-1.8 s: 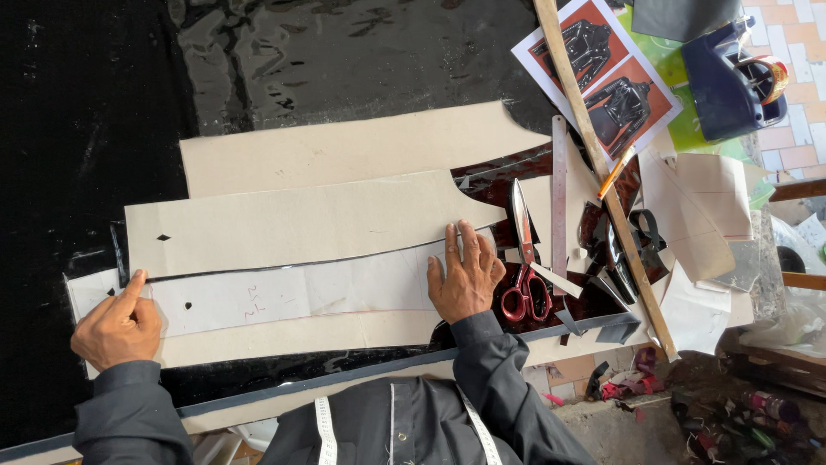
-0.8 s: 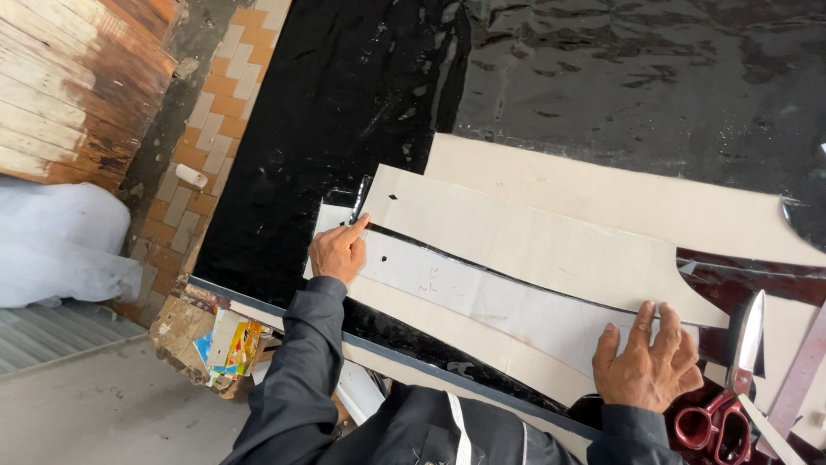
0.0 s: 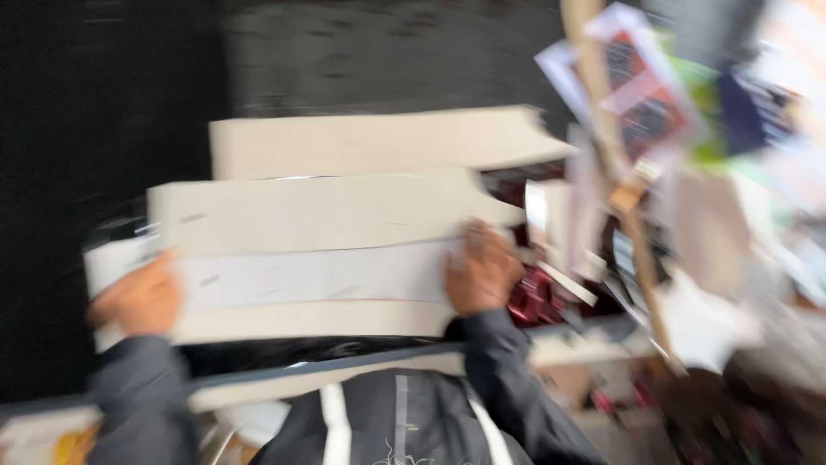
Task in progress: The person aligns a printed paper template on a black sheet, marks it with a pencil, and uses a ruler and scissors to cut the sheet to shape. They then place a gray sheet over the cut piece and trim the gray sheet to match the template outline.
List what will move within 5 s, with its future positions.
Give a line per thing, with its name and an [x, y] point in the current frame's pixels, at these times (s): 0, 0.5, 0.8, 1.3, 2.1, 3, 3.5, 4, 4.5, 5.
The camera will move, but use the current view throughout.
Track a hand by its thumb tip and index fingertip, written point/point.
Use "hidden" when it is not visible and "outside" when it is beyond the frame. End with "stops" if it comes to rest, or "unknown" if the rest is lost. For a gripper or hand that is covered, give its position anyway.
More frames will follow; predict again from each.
beige template with diamond hole: [329, 213] [333, 211] [340, 193] [340, 193] [340, 193] [302, 194] [334, 202] [350, 206] [351, 213] [351, 213]
glossy black strip with gray backing: [149, 227] [153, 239] [141, 205] [141, 205] [141, 205] [141, 173] [150, 189] [178, 238] [167, 245] [168, 244]
red-handled scissors: [536, 265] [536, 265] [536, 265] [536, 265] [536, 265] [553, 250] [549, 233] [424, 303] [151, 357] [92, 343]
small white chalk piece: hidden hidden hidden [197, 198] [178, 188] [305, 238] stops
left hand: [159, 269]/[168, 261] [175, 265]/[181, 264] [183, 242]/[177, 232] [264, 263]/[221, 223] [296, 275]/[258, 216] [151, 191]/[129, 186] [153, 199]/[137, 199] [151, 238]/[162, 227] [148, 269]/[152, 252] [147, 271]/[151, 253]
right hand: [449, 253]/[473, 220] [617, 258]/[614, 242] [558, 215]/[562, 211] [216, 191]/[224, 184] [200, 190]/[203, 187] [510, 262]/[517, 252] [542, 262]/[553, 253] [422, 335]/[424, 337] [189, 383]/[210, 406] [148, 359]/[170, 384]

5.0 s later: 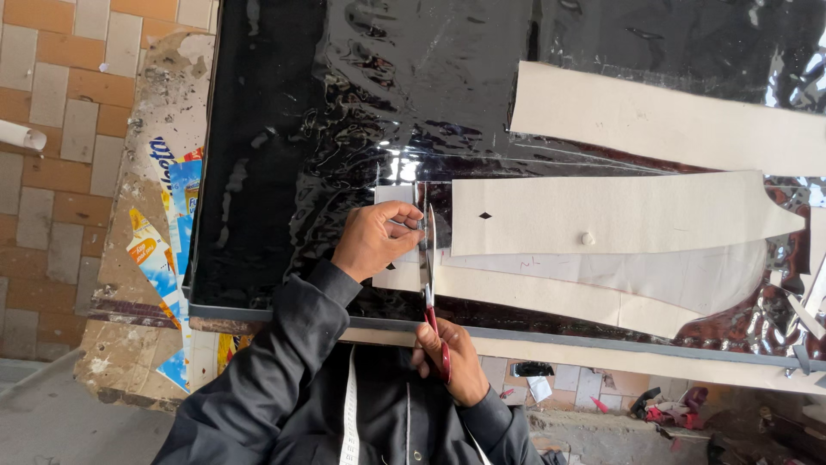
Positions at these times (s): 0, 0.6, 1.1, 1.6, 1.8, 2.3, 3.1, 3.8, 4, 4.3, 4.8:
beige template with diamond hole: [613, 214] [613, 214] [613, 214] [613, 214] [613, 214] [613, 214] [684, 155] outside stops
glossy black strip with gray backing: [441, 213] [446, 216] [479, 223] [448, 228] [438, 223] [450, 210] [574, 215] [622, 218] [653, 237] [652, 293] [664, 332]
red-handled scissors: [430, 310] [436, 286] [552, 313] [800, 316] outside stops
small white chalk piece: [586, 238] [586, 238] [586, 238] [586, 238] [586, 238] [643, 249] hidden hidden hidden hidden hidden
small black offcut strip: hidden hidden [462, 305] hidden hidden hidden hidden hidden [444, 304] stops
left hand: [420, 235]/[419, 217] [423, 239]/[423, 220] [424, 284]/[435, 280] [465, 254]/[450, 205] [456, 256]/[437, 211] [466, 242]/[445, 191] [453, 237]/[432, 198] [482, 228]/[486, 203] [537, 335]/[563, 342] [578, 423]/[605, 429] [625, 446]/[647, 455]
right hand: [423, 324]/[420, 348] [433, 298]/[427, 323] [538, 334]/[529, 342] [763, 334]/[782, 349] [725, 294]/[725, 278] [639, 246]/[637, 238] outside [731, 241]/[770, 205] [736, 233]/[763, 183] [745, 240]/[768, 211] [729, 249]/[722, 241]

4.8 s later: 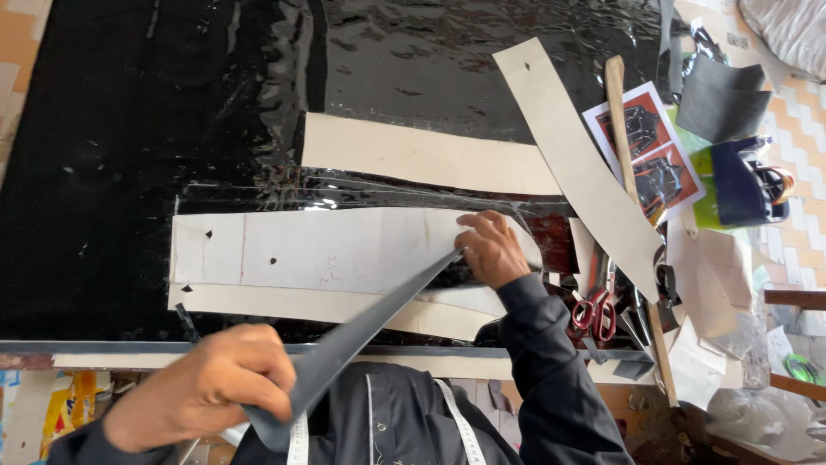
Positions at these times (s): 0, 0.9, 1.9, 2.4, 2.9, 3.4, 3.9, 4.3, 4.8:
glossy black strip with gray backing: [374, 316] [362, 232] [372, 220] [342, 221] [340, 212] [342, 212] [342, 213] [333, 217] [336, 217]
left hand: [271, 414]/[281, 417] [250, 277]/[246, 249] [244, 262]/[220, 229] [239, 266]/[223, 232] [240, 260]/[222, 234] [237, 256]/[217, 231] [240, 257]/[226, 231] [242, 259]/[229, 234] [237, 263]/[218, 234]
right hand: [470, 246]/[459, 239] [481, 261]/[488, 242] [469, 263]/[472, 247] [464, 260]/[475, 233] [491, 228]/[501, 207] [474, 247]/[493, 221] [524, 250]/[525, 226] [495, 253]/[486, 234] [493, 259]/[484, 235]

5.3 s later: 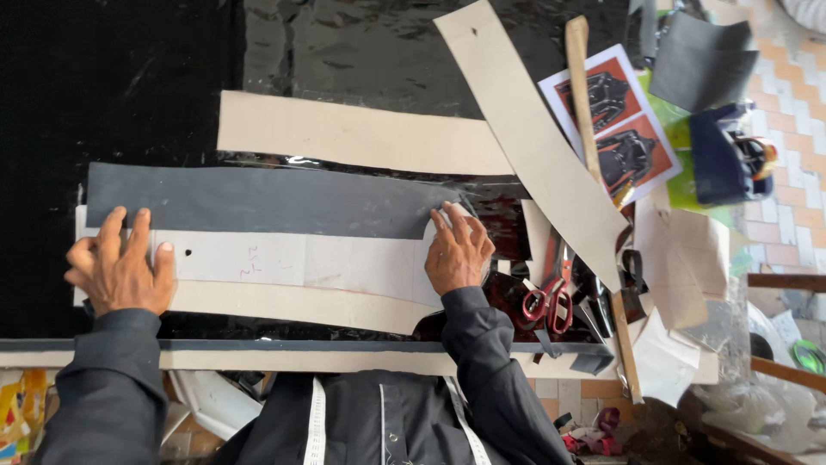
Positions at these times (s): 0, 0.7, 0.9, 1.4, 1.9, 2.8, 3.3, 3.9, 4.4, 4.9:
glossy black strip with gray backing: [271, 203] [293, 211] [289, 213] [259, 220] [273, 209] [268, 218] [280, 217] [263, 209] [246, 213] [273, 215]
left hand: [166, 253]/[145, 232] [152, 265]/[134, 236] [156, 262]/[139, 234] [145, 273]/[131, 243] [166, 260]/[151, 240] [162, 264]/[142, 248] [151, 267]/[131, 237] [156, 259]/[135, 238] [141, 261]/[119, 241] [158, 249]/[132, 222]
right hand: [440, 246]/[433, 216] [437, 247]/[429, 223] [441, 244]/[429, 221] [427, 244]/[423, 215] [430, 248]/[433, 220] [425, 252]/[431, 222] [418, 248]/[425, 217] [419, 247]/[424, 219] [414, 249]/[416, 222] [510, 279]/[512, 258]

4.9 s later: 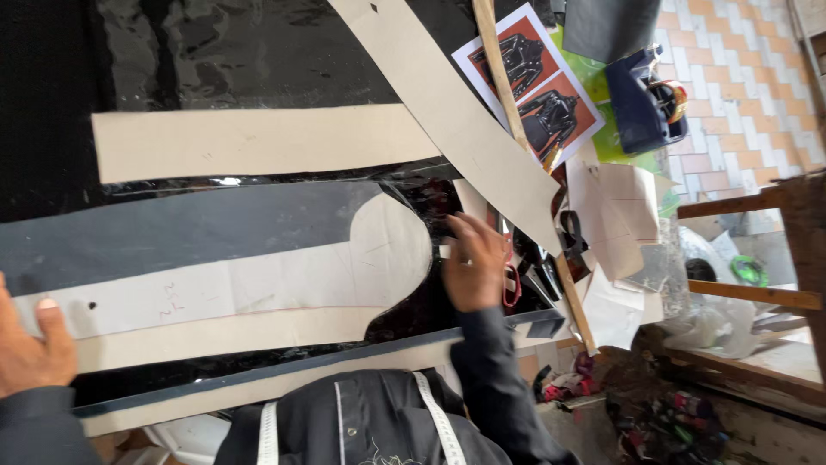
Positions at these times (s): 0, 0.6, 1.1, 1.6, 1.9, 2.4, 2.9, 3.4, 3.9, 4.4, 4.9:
glossy black strip with gray backing: [187, 230] [172, 226] [195, 222] [181, 219] [164, 225] [138, 234] [187, 221] [214, 219] [186, 228] [195, 219] [186, 222]
red-handled scissors: [510, 278] [501, 246] [499, 249] [504, 256] [507, 255] [502, 254] [505, 259] [480, 245] [524, 253] stops
left hand: [51, 301]/[7, 277] [332, 237]/[334, 209] [353, 242]/[352, 210] [349, 224]/[336, 198] [329, 204]/[326, 199] [308, 201]/[313, 202] [341, 214]/[330, 203] [328, 203]/[314, 205] [320, 206]/[308, 206] stops
right hand: [456, 245]/[453, 224] [493, 271]/[496, 258] [484, 272]/[503, 255] [502, 274]/[509, 252] [502, 277]/[510, 258] [501, 279]/[510, 261] [502, 278]/[509, 262] [462, 278]/[468, 263] [515, 266]/[520, 260] [444, 318]/[469, 280] [425, 264]/[454, 225]

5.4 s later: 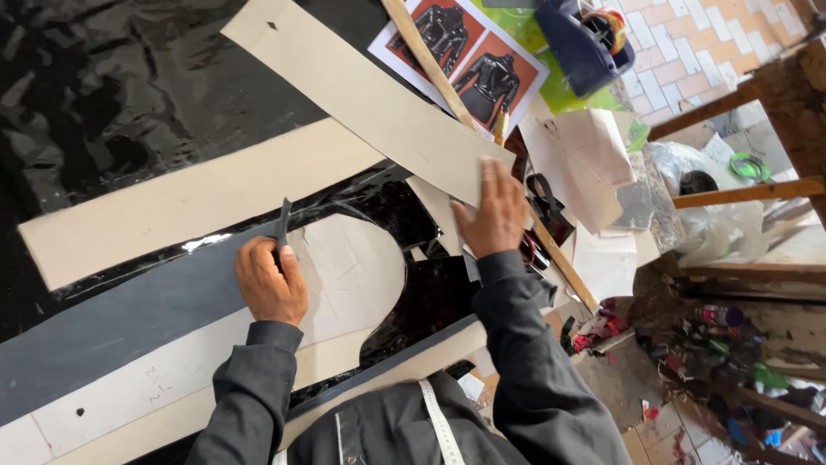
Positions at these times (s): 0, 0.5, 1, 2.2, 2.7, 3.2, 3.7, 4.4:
beige template with diamond hole: [374, 106] [360, 103] [424, 93] [461, 56] stops
glossy black strip with gray backing: [142, 301] [132, 319] [149, 306] [117, 342] [118, 348] stops
small white chalk piece: hidden hidden hidden [383, 228] [403, 238] [372, 232] [355, 201] [349, 225]
left hand: [288, 247]/[279, 249] [287, 250]/[278, 251] [289, 246]/[279, 247] [326, 263]/[297, 247] [341, 270]/[300, 241] stops
right hand: [453, 204]/[477, 162] [386, 204]/[389, 167] [501, 180]/[514, 141] [386, 233]/[383, 220] [400, 236]/[398, 227] [375, 238]/[370, 226] [358, 206]/[353, 198] [353, 230]/[347, 216]

